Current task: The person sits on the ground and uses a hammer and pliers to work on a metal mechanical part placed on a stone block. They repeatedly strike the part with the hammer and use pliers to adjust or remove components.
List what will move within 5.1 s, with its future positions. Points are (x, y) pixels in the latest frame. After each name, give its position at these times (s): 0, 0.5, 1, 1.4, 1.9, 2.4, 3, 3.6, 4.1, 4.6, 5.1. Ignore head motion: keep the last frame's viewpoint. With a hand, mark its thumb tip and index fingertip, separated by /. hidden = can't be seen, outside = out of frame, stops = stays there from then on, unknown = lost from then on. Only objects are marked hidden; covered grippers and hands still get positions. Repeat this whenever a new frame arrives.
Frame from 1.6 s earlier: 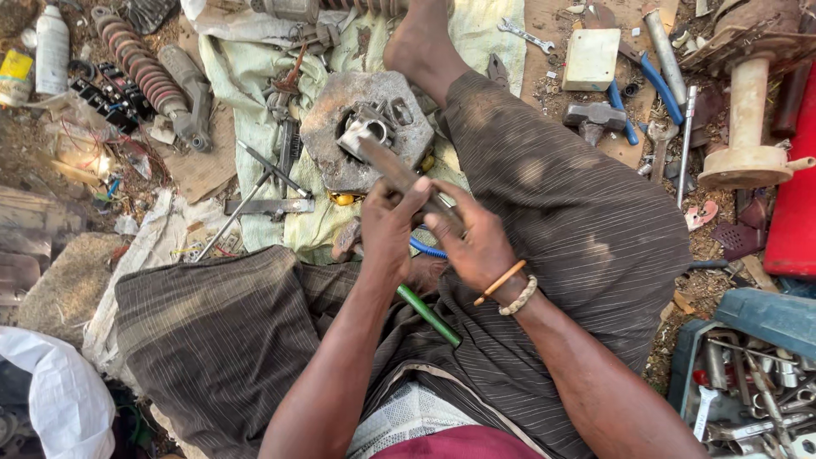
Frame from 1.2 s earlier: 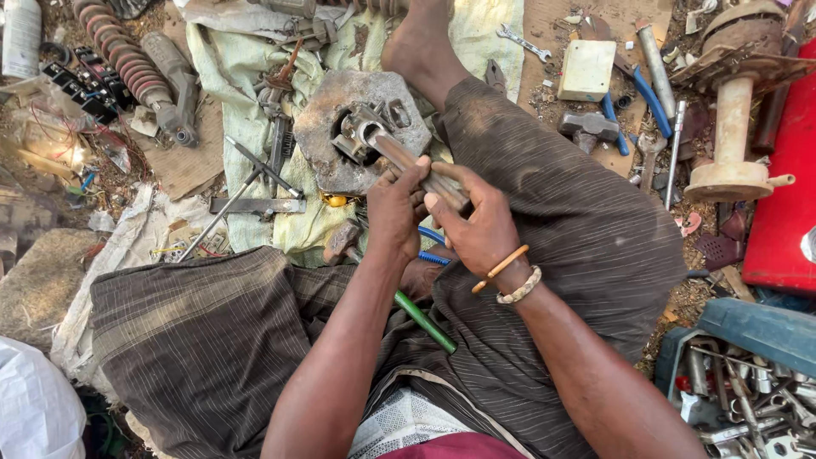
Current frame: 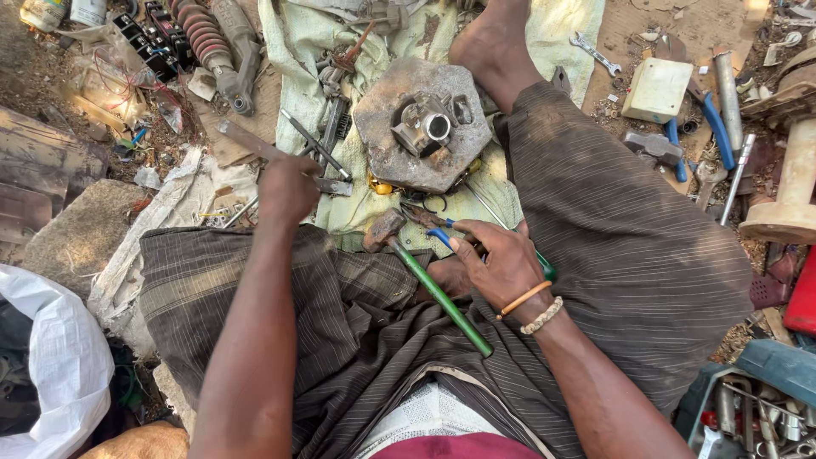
grey steel bar chisel: (329, 186) (385, 194) (438, 202) (504, 170) (490, 152) (506, 161) (508, 142) (513, 140) (512, 135) (506, 144) (508, 154)
green-handled hammer: (425, 279) (425, 279) (425, 279) (425, 279) (425, 279) (425, 279) (452, 317) (678, 379) outside outside (713, 299)
left hand: (304, 179)/(313, 172) (307, 179)/(295, 186) (399, 169)/(387, 163) (403, 198)/(399, 186) (422, 196)/(411, 177) (536, 148)/(529, 141) (542, 130)/(523, 137) (551, 123)/(532, 141) (551, 136)/(531, 132) (548, 146)/(523, 137) (535, 151)/(523, 130)
right hand: (451, 243)/(457, 226) (455, 238)/(458, 223) (454, 232)/(464, 201) (509, 189)/(512, 183) (485, 167)/(509, 146) (495, 232)/(533, 200) (418, 273)/(424, 279) (677, 324)/(713, 288) (678, 261)/(672, 248) (676, 252)/(671, 251) (666, 266)/(654, 267)

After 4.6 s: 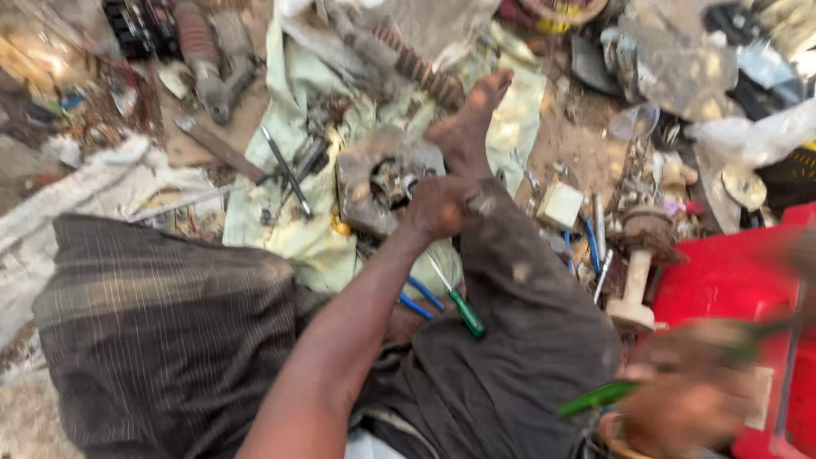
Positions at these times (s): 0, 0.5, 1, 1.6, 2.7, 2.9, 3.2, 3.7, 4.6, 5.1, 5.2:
grey steel bar chisel: (469, 203) (462, 211) (458, 204) (467, 210) (468, 209) (471, 202) (473, 205) (445, 175) (398, 207) (408, 221) (404, 221)
green-handled hammer: (739, 342) (626, 319) (558, 307) (664, 335) (553, 283) (541, 277) (581, 284) (695, 304) (492, 292) (458, 308) (453, 310)
metal carburetor body: (396, 182) (396, 182) (396, 182) (396, 182) (396, 182) (396, 182) (396, 182) (396, 182) (416, 179) (407, 171) (402, 174)
left hand: (485, 214)/(468, 202) (470, 216)/(466, 198) (479, 213)/(477, 192) (471, 217)/(476, 197) (474, 214)/(476, 201) (474, 217)/(467, 208) (483, 223)/(474, 217) (465, 187)/(458, 184) (426, 226)/(407, 220) (422, 243)/(402, 246) (421, 239)/(417, 256)
right hand: (575, 303)/(568, 304) (568, 312)/(556, 313) (563, 306)/(550, 311) (576, 304)/(558, 312) (548, 174)/(535, 194) (539, 133)/(529, 156) (548, 126)/(538, 151) (664, 320)/(625, 341) (503, 62)/(533, 61) (454, 296)/(448, 321) (454, 293)/(448, 318)

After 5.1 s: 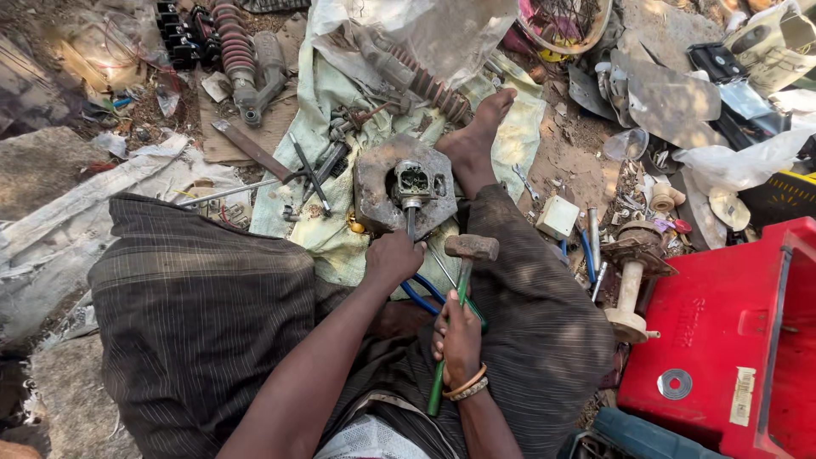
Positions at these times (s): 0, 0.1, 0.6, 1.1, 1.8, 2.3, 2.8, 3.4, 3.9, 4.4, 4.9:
grey steel bar chisel: (411, 227) (407, 227) (416, 220) (391, 230) (390, 224) (382, 235) (386, 229) (379, 225) (317, 220) (249, 215) (249, 215)
green-handled hammer: (460, 296) (457, 297) (455, 287) (513, 263) (415, 223) (403, 232) (411, 214) (446, 245) (378, 324) (409, 332) (409, 332)
metal carburetor body: (412, 182) (407, 185) (434, 176) (400, 188) (402, 192) (402, 192) (402, 192) (402, 192) (402, 192) (394, 208) (419, 268)
left hand: (423, 248)/(404, 251) (422, 245)/(417, 261) (409, 247)/(401, 242) (396, 247)/(392, 256) (395, 247)/(396, 260) (392, 245)/(396, 262) (386, 231)/(395, 249) (367, 244)/(359, 235) (326, 202)/(308, 180) (418, 234)/(397, 192) (439, 294)/(431, 233)
right hand: (454, 293)/(448, 316) (454, 289)/(448, 313) (457, 294)/(443, 315) (486, 279)/(483, 291) (412, 237)/(434, 248) (413, 236)/(433, 248) (420, 233)/(445, 242) (444, 259)/(447, 286) (377, 306)/(378, 333) (427, 265)/(443, 244) (452, 259)/(427, 261)

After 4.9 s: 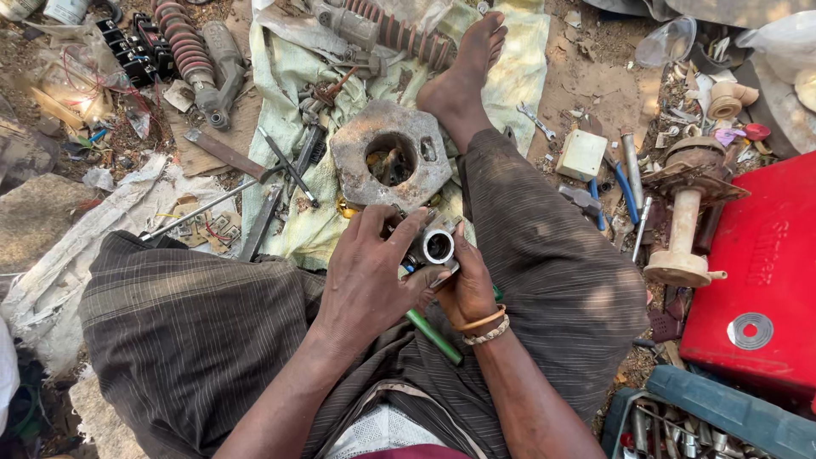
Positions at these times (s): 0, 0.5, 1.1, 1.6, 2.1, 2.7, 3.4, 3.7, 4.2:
blue-handled pliers: (405, 269) (405, 269) (405, 269) (405, 269) (405, 269) (405, 269) (405, 269) (405, 269) (424, 258)
metal carburetor body: (430, 246) (428, 255) (424, 268) (420, 271) (415, 272) (415, 265) (377, 247) (363, 248) (319, 206)
left hand: (441, 278)/(420, 213) (439, 287)/(421, 217) (442, 291)/(415, 219) (443, 292)/(408, 220) (426, 298)/(408, 237) (423, 307)/(418, 242) (399, 271)/(352, 231) (318, 242)/(357, 233) (284, 182)/(302, 181)
right hand: (463, 231)/(436, 237) (464, 229)/(429, 239) (458, 238)/(433, 229) (463, 237)/(420, 232) (455, 240)/(445, 247) (463, 225)/(451, 235) (427, 246)/(426, 257) (377, 279)/(384, 269) (433, 275)/(441, 252)

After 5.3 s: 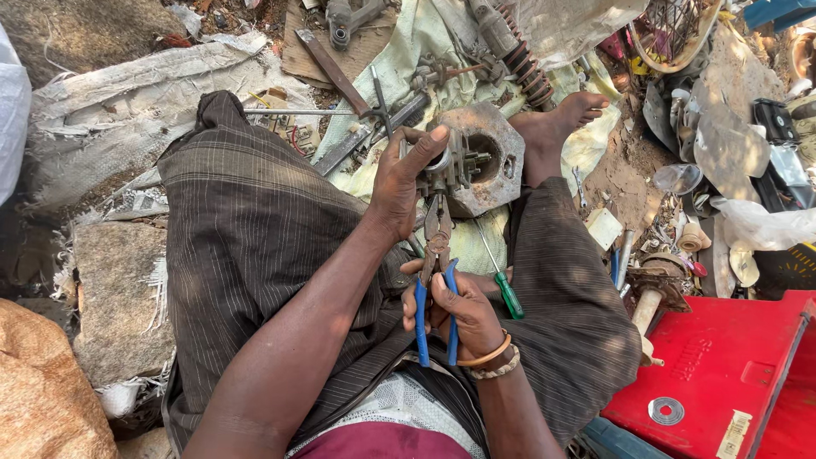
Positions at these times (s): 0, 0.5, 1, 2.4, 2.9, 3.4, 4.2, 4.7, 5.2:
blue-handled pliers: (437, 274) (450, 264) (458, 275) (443, 320) (470, 322) (494, 350) (530, 306) (530, 280) (522, 277)
metal carburetor body: (440, 161) (436, 166) (443, 175) (456, 204) (486, 212) (470, 202) (478, 218) (483, 220) (485, 215)
left hand: (434, 139)/(427, 142) (457, 158)/(430, 150) (467, 156)/(433, 149) (433, 154)/(445, 170) (455, 188)/(468, 188) (421, 156)/(453, 183) (439, 198)/(452, 192) (439, 180)/(458, 191) (444, 173)/(458, 194)
right hand: (440, 272)/(406, 267) (431, 271)/(439, 267) (436, 292)/(432, 289) (452, 315)/(432, 318) (447, 319)/(438, 313) (467, 308)/(477, 300) (486, 289)/(481, 288) (487, 267)/(505, 258) (481, 265)/(500, 258)

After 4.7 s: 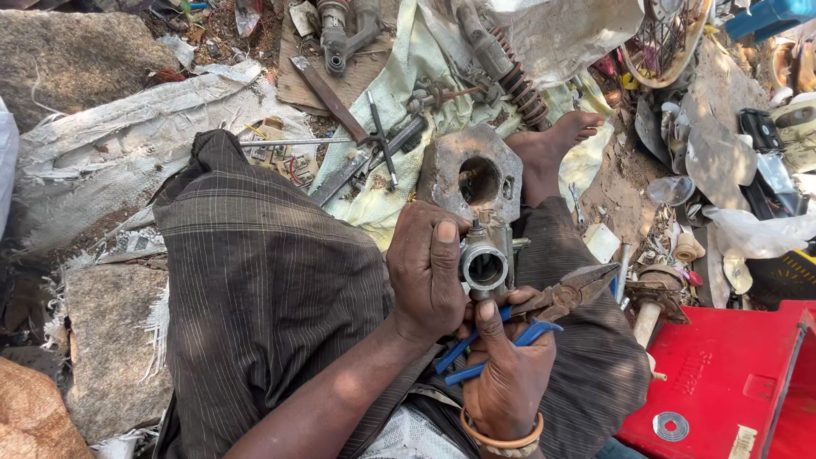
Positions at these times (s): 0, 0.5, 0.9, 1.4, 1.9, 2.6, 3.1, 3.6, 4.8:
blue-handled pliers: (533, 317) (525, 314) (524, 294) (541, 310) (551, 314) (529, 307) (552, 314) (560, 321) (570, 317)
metal carburetor body: (486, 259) (486, 253) (488, 258) (489, 264) (458, 274) (486, 273) (481, 291) (480, 292) (472, 246)
left hand: (443, 224)/(461, 230) (447, 214)/(459, 231) (491, 254)/(481, 246) (491, 255)/(488, 220) (475, 243)/(467, 244) (500, 249)/(478, 237) (499, 261)/(483, 258) (493, 260)/(490, 263) (475, 228)/(470, 192)
right hand: (490, 304)/(507, 294) (483, 302)/(501, 293) (527, 289)/(510, 279) (499, 298)/(513, 290) (499, 303)/(524, 295) (510, 294)/(512, 290) (509, 309)/(529, 298) (514, 315)/(538, 307) (533, 316)/(541, 301)

